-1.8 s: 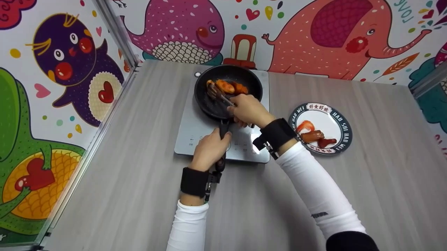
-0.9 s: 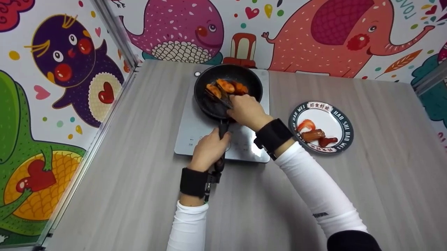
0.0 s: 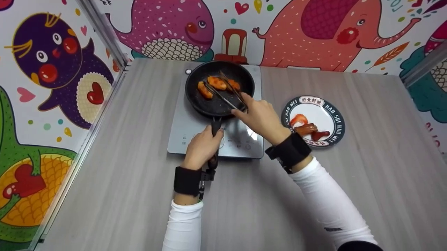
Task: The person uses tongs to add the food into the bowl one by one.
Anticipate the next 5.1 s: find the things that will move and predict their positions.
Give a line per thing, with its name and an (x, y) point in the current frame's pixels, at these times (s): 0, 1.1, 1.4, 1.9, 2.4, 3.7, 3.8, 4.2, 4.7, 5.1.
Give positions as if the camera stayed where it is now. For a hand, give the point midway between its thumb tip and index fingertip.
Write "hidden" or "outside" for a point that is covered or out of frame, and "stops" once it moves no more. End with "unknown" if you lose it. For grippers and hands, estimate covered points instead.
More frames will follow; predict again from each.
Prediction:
metal tongs: (234, 100) (261, 119) (271, 120) (282, 122) (302, 133) (339, 149) (339, 149) (335, 145) (334, 138) (339, 137)
dark red meat piece: (320, 135) (320, 135) (320, 135) (320, 135) (320, 135) (320, 135) (320, 135) (320, 135) (325, 122) (328, 122)
right hand: (236, 105) (268, 131) (276, 134) (286, 133) (305, 142) (347, 161) (346, 162) (343, 160) (340, 154) (341, 151)

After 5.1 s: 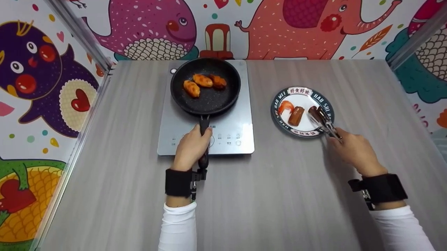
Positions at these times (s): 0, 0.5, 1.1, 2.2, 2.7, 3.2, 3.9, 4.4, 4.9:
metal tongs: (328, 125) (328, 126) (327, 128) (265, 112) (237, 116) (228, 113) (212, 100) (204, 104) (205, 103)
dark red meat piece: (314, 112) (313, 111) (311, 108) (239, 87) hidden hidden (191, 92) (188, 98) (189, 99)
right hand: (331, 139) (328, 140) (326, 136) (263, 122) (237, 125) (228, 123) (215, 107) (211, 111) (211, 111)

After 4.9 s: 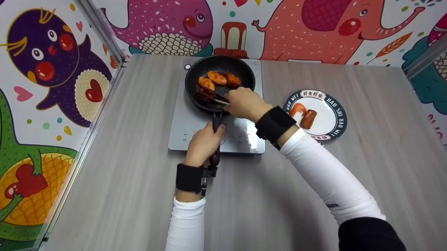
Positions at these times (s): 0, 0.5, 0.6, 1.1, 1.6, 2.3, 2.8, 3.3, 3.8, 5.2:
metal tongs: (219, 100) (225, 100) (227, 101) (236, 99) (246, 103) (273, 117) (284, 118) (303, 118) (320, 121) (327, 133)
right hand: (225, 109) (232, 112) (233, 113) (240, 109) (252, 113) (276, 128) (286, 131) (303, 127) (321, 129) (329, 137)

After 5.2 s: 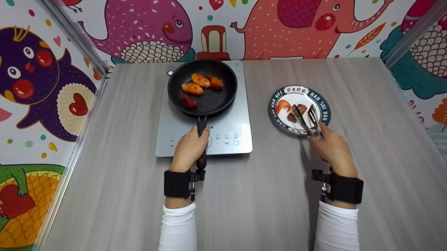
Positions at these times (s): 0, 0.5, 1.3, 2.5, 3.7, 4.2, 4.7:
metal tongs: (311, 127) (302, 127) (308, 128) (308, 121) (255, 106) (237, 104) (231, 106)
brown pork rib: (297, 113) (296, 112) (298, 111) (298, 103) (232, 80) (209, 83) (202, 95)
right hand: (313, 131) (306, 131) (310, 133) (310, 128) (256, 114) (236, 108) (228, 110)

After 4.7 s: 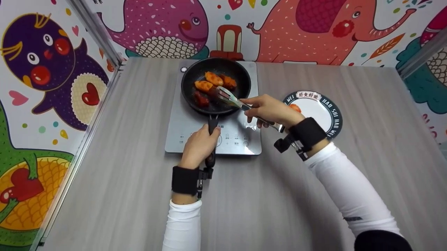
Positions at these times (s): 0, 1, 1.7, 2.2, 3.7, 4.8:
metal tongs: (244, 107) (236, 106) (233, 105) (236, 105) (253, 120) (294, 117)
right hand: (241, 110) (235, 110) (236, 111) (240, 112) (257, 128) (295, 122)

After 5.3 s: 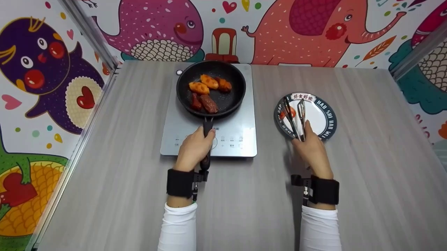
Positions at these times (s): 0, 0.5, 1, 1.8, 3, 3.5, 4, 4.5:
metal tongs: (297, 125) (296, 127) (296, 128) (297, 128) (282, 117) (257, 108) (245, 106) (241, 106)
orange and white shrimp: (288, 112) (288, 112) (291, 112) (292, 109) (266, 90) (234, 84) (219, 88) (216, 92)
right hand: (301, 132) (300, 134) (298, 133) (297, 133) (281, 120) (258, 112) (244, 108) (239, 109)

